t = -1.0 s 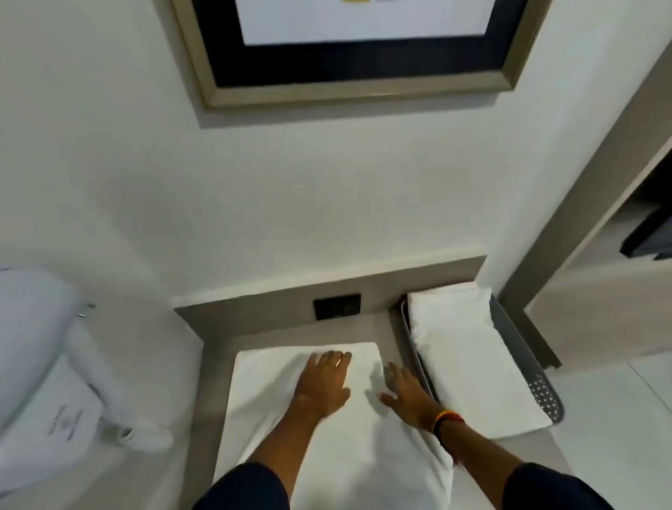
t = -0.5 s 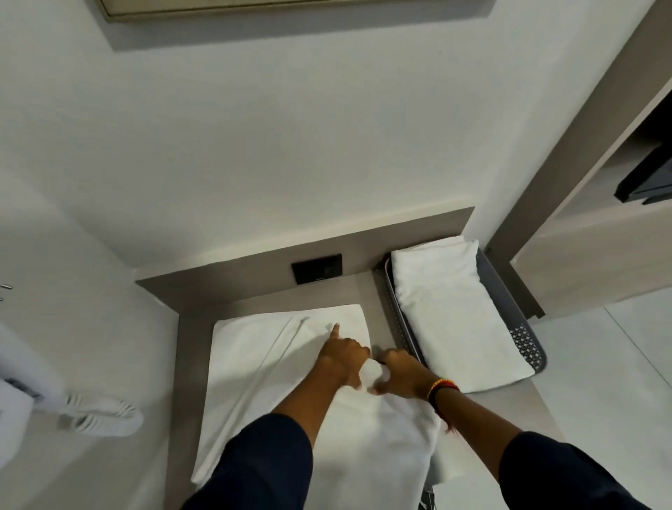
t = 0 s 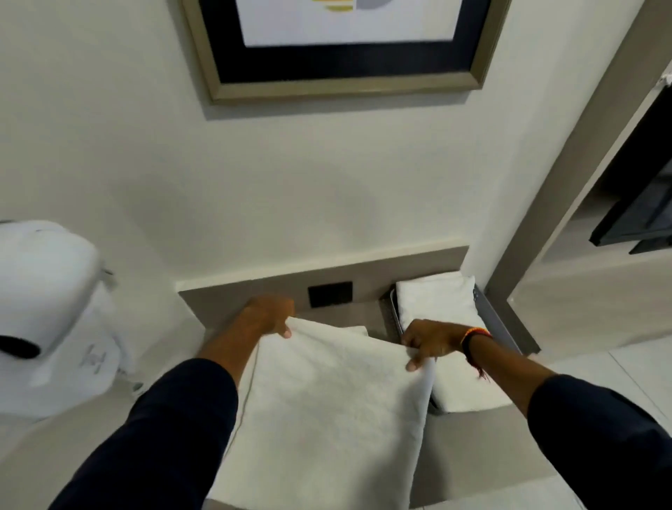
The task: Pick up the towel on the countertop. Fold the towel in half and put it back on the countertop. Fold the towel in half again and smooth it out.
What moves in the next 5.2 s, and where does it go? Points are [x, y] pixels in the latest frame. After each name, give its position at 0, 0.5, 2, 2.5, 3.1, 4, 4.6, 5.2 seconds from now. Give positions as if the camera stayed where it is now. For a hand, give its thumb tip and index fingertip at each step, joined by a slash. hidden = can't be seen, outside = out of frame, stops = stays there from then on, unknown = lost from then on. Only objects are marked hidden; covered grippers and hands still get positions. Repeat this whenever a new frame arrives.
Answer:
white towel: [328, 421] [276, 254] [273, 282] [343, 442] [331, 409] [321, 380] [325, 431] [330, 413]
left hand: [289, 338]/[291, 318] [116, 75]/[82, 71] [116, 211]/[128, 223] [246, 428]/[257, 434] [309, 399]/[297, 370] [312, 472]/[306, 423] [278, 443]/[282, 425] [316, 398]/[311, 373]
right hand: [413, 372]/[425, 361] [392, 61]/[414, 34] [424, 175]/[383, 191] [427, 389]/[407, 398] [349, 370]/[342, 349] [374, 456]/[346, 408] [398, 413]/[388, 417] [352, 404]/[351, 373]

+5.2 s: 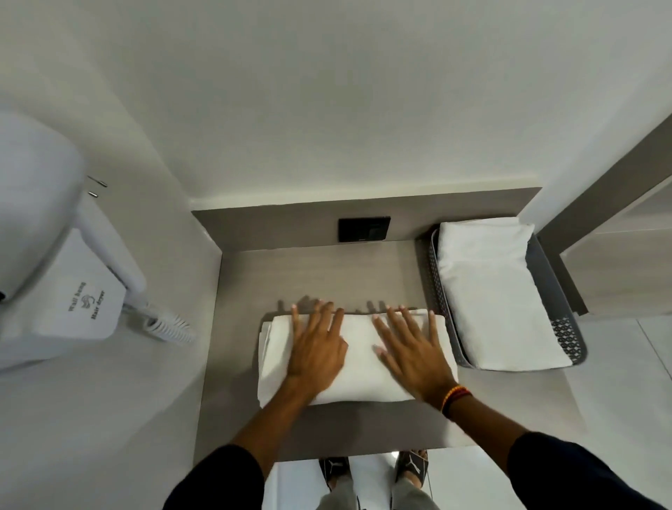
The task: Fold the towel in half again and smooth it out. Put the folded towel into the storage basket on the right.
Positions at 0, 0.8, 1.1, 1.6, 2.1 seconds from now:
white towel: [358, 358] [366, 366] [378, 373] [456, 329] [535, 311]
left hand: [342, 340]/[338, 313] [361, 332]/[330, 301] [373, 358]/[345, 321] [455, 320]/[420, 272] [531, 291]/[491, 256]
right hand: [381, 350]/[381, 318] [362, 319]/[364, 284] [374, 360]/[397, 314] [453, 308]/[472, 261] [532, 285]/[543, 252]

